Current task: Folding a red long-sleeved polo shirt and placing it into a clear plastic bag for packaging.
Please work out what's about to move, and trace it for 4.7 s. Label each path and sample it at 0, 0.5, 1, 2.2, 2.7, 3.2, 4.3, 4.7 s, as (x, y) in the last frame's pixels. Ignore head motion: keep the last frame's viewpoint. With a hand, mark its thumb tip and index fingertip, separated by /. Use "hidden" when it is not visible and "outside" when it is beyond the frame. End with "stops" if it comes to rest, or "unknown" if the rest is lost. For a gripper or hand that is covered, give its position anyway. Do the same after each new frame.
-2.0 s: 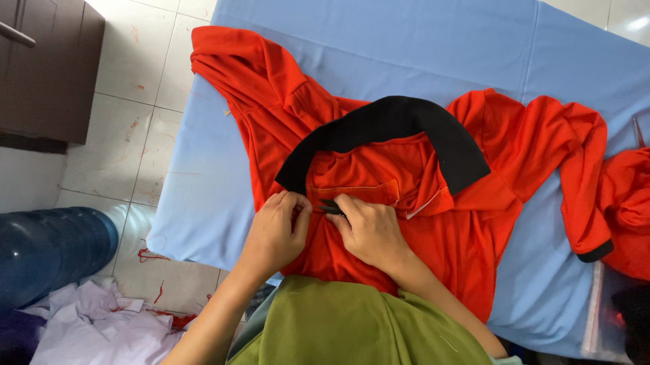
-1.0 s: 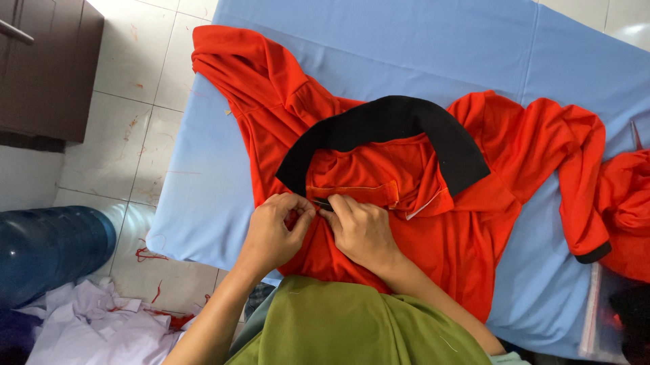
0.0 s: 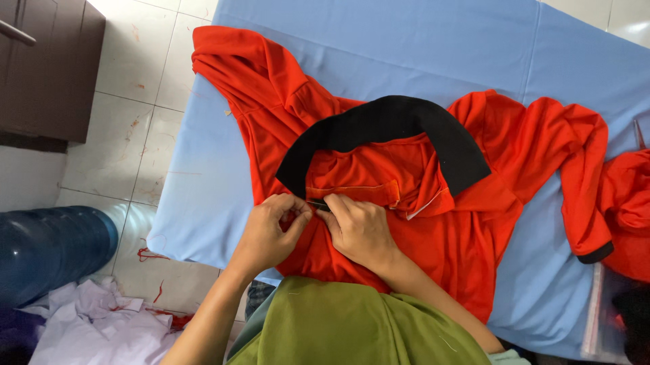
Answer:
red long-sleeved polo shirt with black collar: (391, 228) (386, 231) (379, 230) (380, 231) (375, 225) (377, 222) (386, 222) (382, 227)
small black thread snips: (321, 205) (399, 185) (340, 206) (369, 164) (355, 118) (417, 157) (311, 163) (475, 175)
left hand: (309, 222)/(308, 222) (145, 229)/(148, 235) (211, 221)/(220, 223) (291, 161)/(288, 164) (302, 159)/(311, 153) (306, 155)/(307, 158) (298, 166)/(298, 176) (174, 199)/(179, 202)
right hand: (323, 215)/(328, 214) (398, 188)/(387, 196) (332, 205)/(328, 196) (354, 163)/(351, 161) (331, 133)/(338, 118) (391, 161)/(390, 156) (314, 178)/(323, 180) (460, 181)/(453, 174)

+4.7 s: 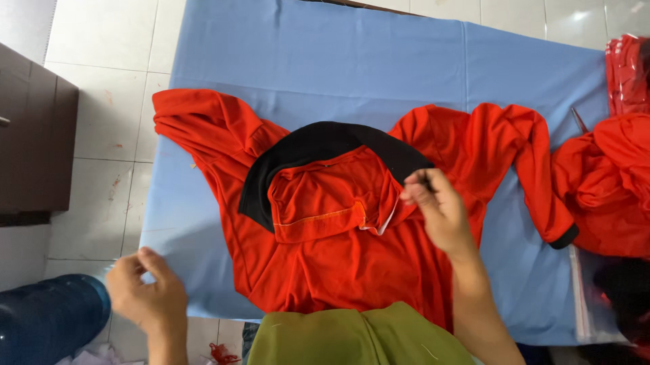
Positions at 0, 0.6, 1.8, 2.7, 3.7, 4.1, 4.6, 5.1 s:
red long-sleeved polo shirt with black collar: (350, 248) (365, 229) (361, 232) (363, 237) (364, 243) (360, 250) stops
small black thread snips: (425, 185) (429, 155) (460, 172) (460, 194) (439, 257) (358, 224) (352, 213) (360, 210)
left hand: (147, 257)/(153, 259) (357, 161)/(353, 155) unknown
right hand: (411, 193)/(407, 187) (411, 151)/(426, 170) (437, 174)/(442, 188) (444, 189)/(444, 201) (411, 251)/(413, 246) (356, 235)/(360, 231) (351, 229)/(361, 231) (350, 222)/(360, 228)

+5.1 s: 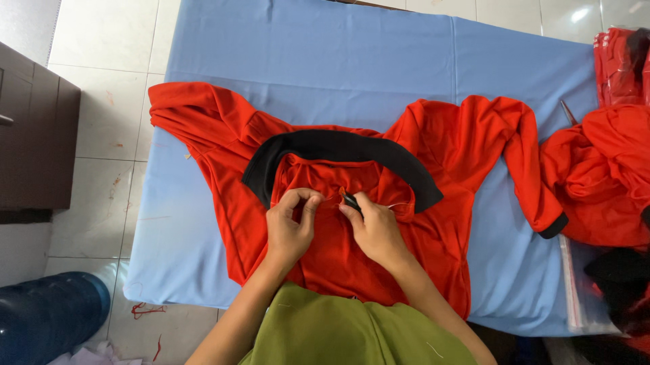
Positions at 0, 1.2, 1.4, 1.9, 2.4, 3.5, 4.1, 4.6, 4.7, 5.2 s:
red long-sleeved polo shirt with black collar: (345, 238) (344, 239) (342, 240) (343, 239) (344, 239) (350, 239) (363, 235) (441, 168) (451, 135) (425, 137)
small black thread snips: (350, 201) (363, 215) (361, 215) (339, 220) (340, 220) (385, 275) (443, 181) (625, 71) outside (521, 162)
left hand: (319, 201)/(324, 208) (338, 216)/(335, 216) (329, 223)/(327, 224) (329, 222)/(325, 228) (331, 224)/(327, 232) (274, 200)/(247, 182) (261, 194)/(250, 144) outside outside (121, 125)/(132, 131)
right hand: (340, 213)/(351, 219) (354, 222)/(356, 225) (353, 223)/(357, 225) (341, 231)/(344, 230) (340, 230)/(345, 231) (388, 274)/(371, 270) (422, 188)/(443, 166) (614, 58)/(630, 21) outside (505, 158)/(501, 153)

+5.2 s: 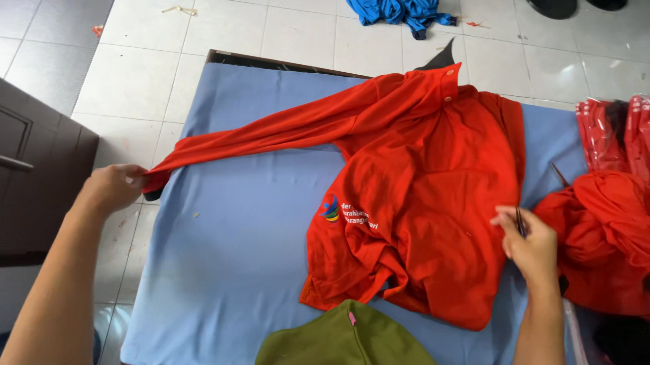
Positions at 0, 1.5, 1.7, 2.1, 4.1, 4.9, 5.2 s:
red long-sleeved polo shirt with black collar: (427, 193) (407, 207) (403, 200) (409, 197) (407, 173) (413, 166) (410, 165)
small black thread snips: (521, 223) (592, 313) (463, 327) (470, 239) (485, 219) (443, 251) (446, 248)
left hand: (142, 181)/(150, 185) (201, 173)/(219, 187) (205, 189)/(213, 187) (247, 233)/(216, 212) outside (423, 238)/(420, 232) (413, 231)/(413, 234)
right hand: (505, 219)/(501, 213) (539, 307)/(551, 316) (436, 340)/(438, 321) (450, 236)/(459, 229) (462, 219)/(472, 214) (421, 247)/(423, 250) (424, 244)/(424, 246)

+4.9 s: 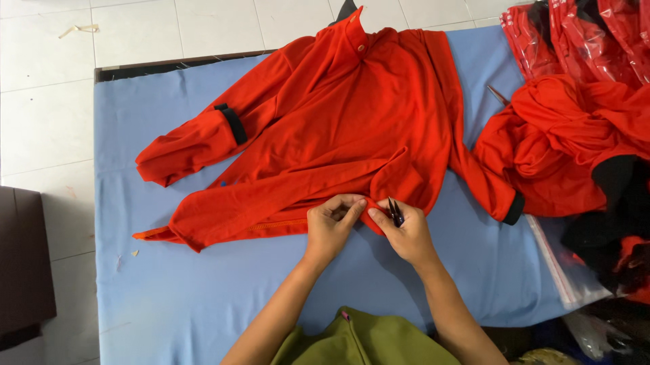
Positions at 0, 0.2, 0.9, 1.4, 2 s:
red long-sleeved polo shirt with black collar: (340, 137) (337, 137) (334, 137) (337, 135) (345, 172)
small black thread snips: (395, 213) (396, 210) (374, 209) (371, 204) (507, 289)
left hand: (368, 208)/(365, 203) (359, 204)/(361, 206) (355, 202)/(359, 207) (357, 204)/(359, 209) (197, 255)/(182, 233)
right hand: (372, 216)/(376, 218) (373, 213)/(375, 215) (366, 220)/(371, 214) (370, 213)/(375, 212) (485, 308)/(484, 305)

